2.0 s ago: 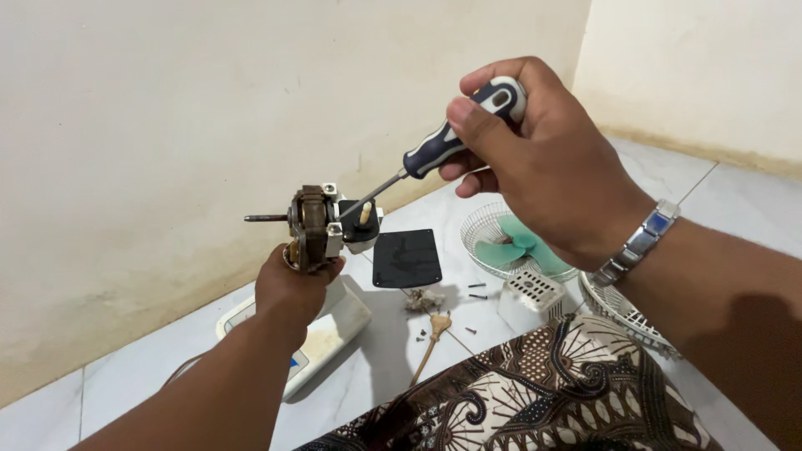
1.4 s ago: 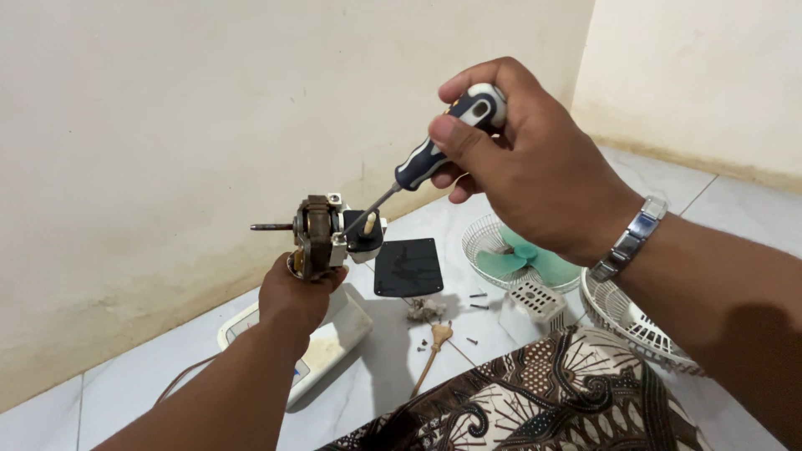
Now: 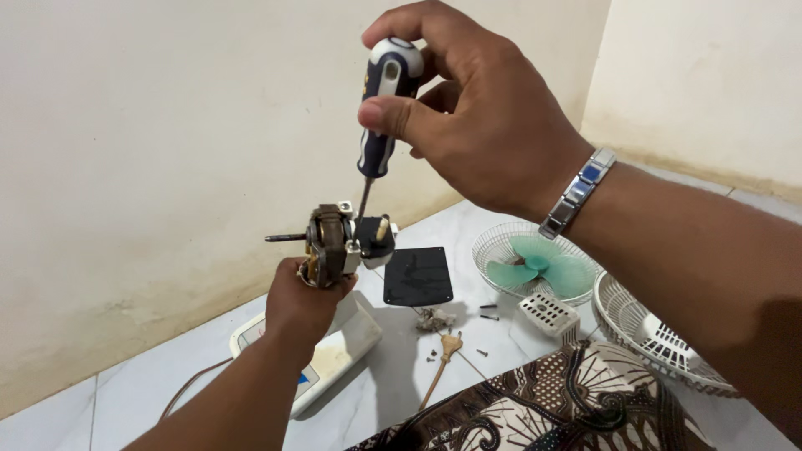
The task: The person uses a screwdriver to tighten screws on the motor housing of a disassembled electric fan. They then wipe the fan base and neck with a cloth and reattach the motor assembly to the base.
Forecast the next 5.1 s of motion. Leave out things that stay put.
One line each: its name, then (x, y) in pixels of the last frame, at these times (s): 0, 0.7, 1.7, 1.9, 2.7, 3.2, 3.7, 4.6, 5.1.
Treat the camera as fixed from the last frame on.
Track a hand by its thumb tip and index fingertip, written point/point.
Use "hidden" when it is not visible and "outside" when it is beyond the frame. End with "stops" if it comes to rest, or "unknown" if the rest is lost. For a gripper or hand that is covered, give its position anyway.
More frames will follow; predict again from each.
navy and white screwdriver: (378, 140) (370, 148) (358, 142) (357, 147) (361, 140) (370, 131) (375, 133) (370, 131) (358, 132)
white fan base with exposed motor: (333, 254) (330, 251) (320, 244) (320, 244) (326, 247) (329, 245) stops
left hand: (354, 281)/(317, 268) (353, 271)/(330, 238) (343, 261)/(317, 242) (344, 261)/(317, 238) (349, 265)/(316, 240) stops
right hand: (366, 113)/(371, 49) (368, 118)/(371, 58) (358, 103)/(346, 39) (355, 107)/(363, 65) (367, 94)/(366, 47) (386, 74)/(371, 16) (380, 80)/(386, 35) (378, 68)/(360, 12) (359, 70)/(360, 27)

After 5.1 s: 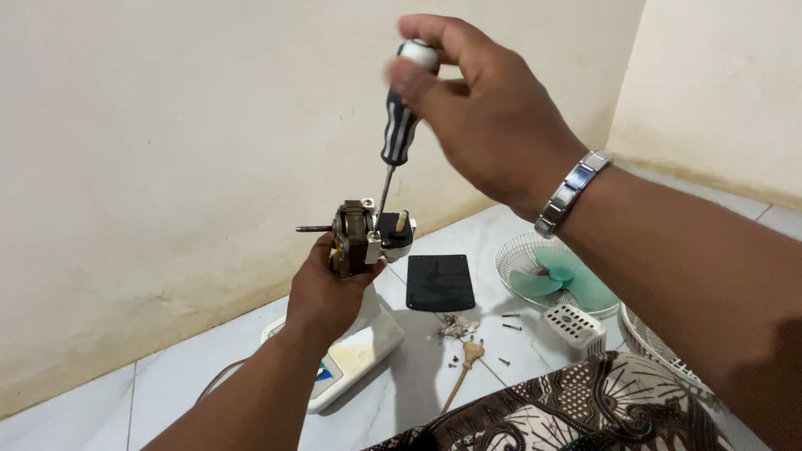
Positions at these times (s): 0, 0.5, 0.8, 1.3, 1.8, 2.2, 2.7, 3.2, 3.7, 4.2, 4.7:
navy and white screwdriver: (397, 138) (394, 140) (399, 145) (397, 135) (395, 142) (396, 145) (404, 150) (414, 148) (417, 145) (411, 143) (441, 148)
left hand: (380, 267)/(346, 239) (379, 266)/(349, 240) (381, 267)/(346, 239) (381, 266)/(344, 238) (379, 265)/(348, 239) (380, 265)/(347, 241) (380, 263)/(346, 237) (381, 267)/(346, 240) (378, 266)/(339, 246) (376, 261)/(333, 240) (382, 252)/(349, 258)
right hand: (402, 79)/(404, 38) (391, 93)/(380, 44) (390, 93)/(388, 59) (414, 73)/(395, 28) (389, 93)/(402, 61) (382, 103)/(396, 48) (407, 108)/(421, 75) (418, 101)/(424, 46) (436, 99)/(437, 36) (424, 90)/(432, 34) (468, 109)/(480, 63)

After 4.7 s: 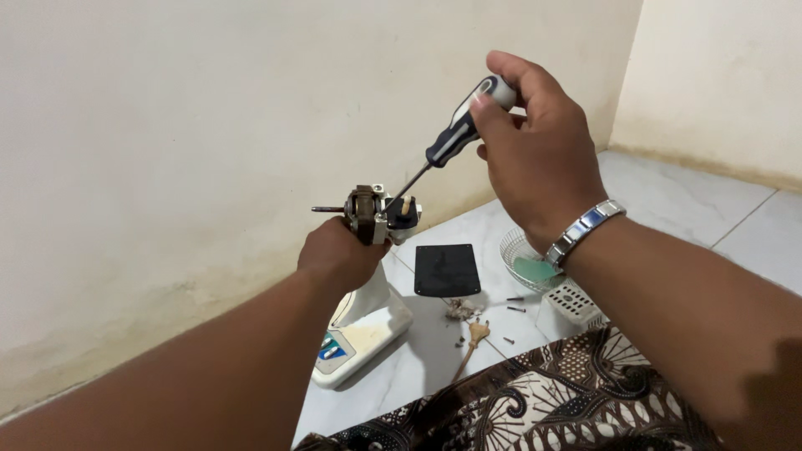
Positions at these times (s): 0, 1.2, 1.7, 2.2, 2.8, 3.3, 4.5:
navy and white screwdriver: (450, 140) (473, 144) (437, 160) (431, 171) (455, 173) (464, 178) (474, 186)
white fan base with exposed motor: (371, 223) (371, 234) (336, 240) (335, 243) (364, 243) stops
left hand: (390, 242)/(358, 248) (380, 269)/(354, 256) (340, 265)/(316, 258) (346, 263)/(311, 241) (350, 265)/(340, 238) (352, 263)/(339, 238) (355, 265)/(340, 244)
right hand: (475, 104)/(486, 61) (507, 101)/(512, 72) (470, 125)/(471, 101) (461, 139)/(468, 116) (474, 140)/(481, 95) (485, 138)/(491, 104) (496, 153)/(504, 132)

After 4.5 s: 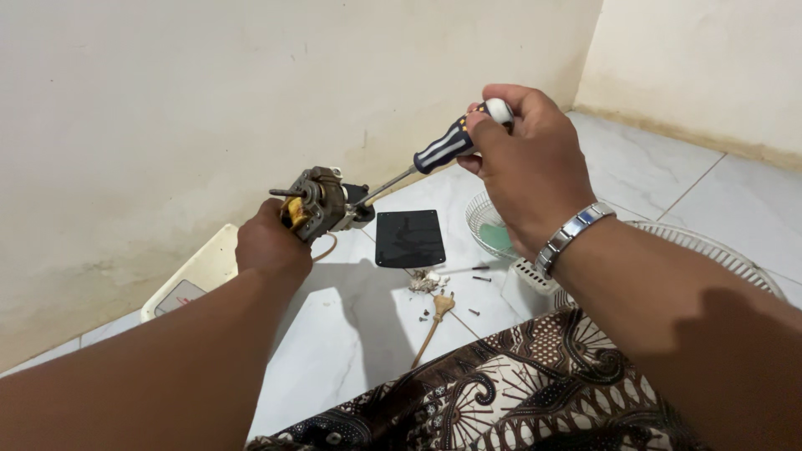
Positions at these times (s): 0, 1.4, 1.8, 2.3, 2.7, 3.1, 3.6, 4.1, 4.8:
navy and white screwdriver: (440, 150) (425, 133) (421, 128) (420, 129) (418, 129) (440, 117) (425, 258) (415, 293) (415, 300)
white fan base with exposed motor: (318, 210) (316, 210) (314, 210) (314, 214) (313, 213) (310, 212) (313, 218) (307, 225) (301, 225)
right hand: (466, 109)/(475, 85) (447, 95)/(462, 79) (438, 83)/(454, 43) (442, 78)/(455, 48) (445, 83)/(449, 51) (466, 58)/(471, 36) (361, 201)/(361, 205) (328, 229)/(353, 241) (334, 239)/(344, 233)

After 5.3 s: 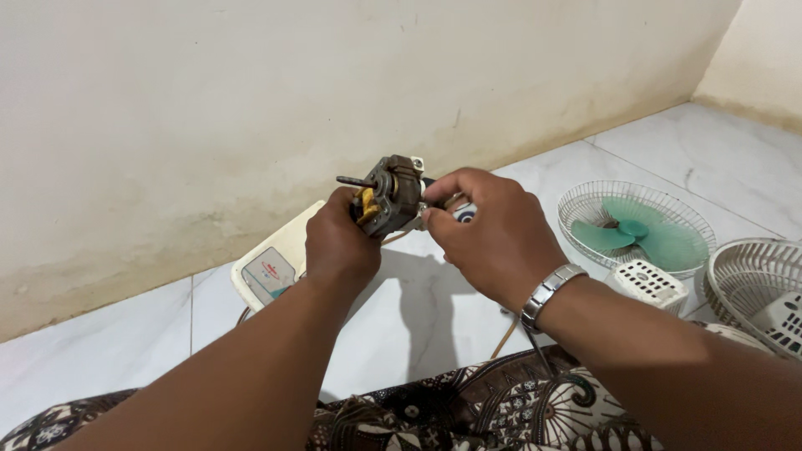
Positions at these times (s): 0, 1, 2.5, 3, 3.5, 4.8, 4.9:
navy and white screwdriver: (520, 316) (450, 214) (450, 235) (449, 245) (451, 245) (469, 304) (476, 287)
white fan base with exposed motor: (387, 202) (376, 201) (374, 207) (373, 211) (380, 211) (362, 197) (356, 193)
small metal motor screw: (422, 207) (410, 204) (399, 212) (398, 218) (404, 220) hidden hidden
left hand: (385, 224)/(366, 201) (384, 225)/(359, 214) (391, 240)/(374, 216) (389, 244)/(373, 222) (393, 245)/(376, 223) (383, 231)/(364, 214) (379, 228)/(357, 215)
right hand: (423, 214)/(433, 205) (414, 212)/(424, 205) (406, 230)/(413, 211) (402, 235)/(407, 220) (398, 235)/(414, 222) (421, 210)/(408, 205) (439, 198)/(427, 195)

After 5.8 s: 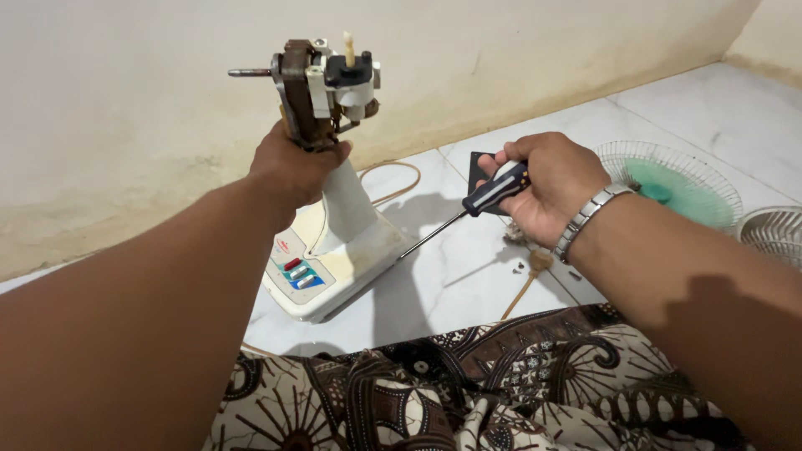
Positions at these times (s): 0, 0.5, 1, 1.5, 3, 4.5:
navy and white screwdriver: (487, 194) (481, 211) (463, 222) (466, 235) (498, 268) (563, 182)
left hand: (349, 146)/(324, 138) (339, 151)/(309, 140) (329, 165)/(284, 140) (367, 276)/(365, 278) (442, 351)/(436, 338) (472, 230)/(465, 234)
right hand: (515, 142)/(513, 150) (503, 164)/(497, 170) (484, 179)/(480, 182) (490, 194)/(488, 207) (513, 231)/(516, 241) (606, 163)/(592, 172)

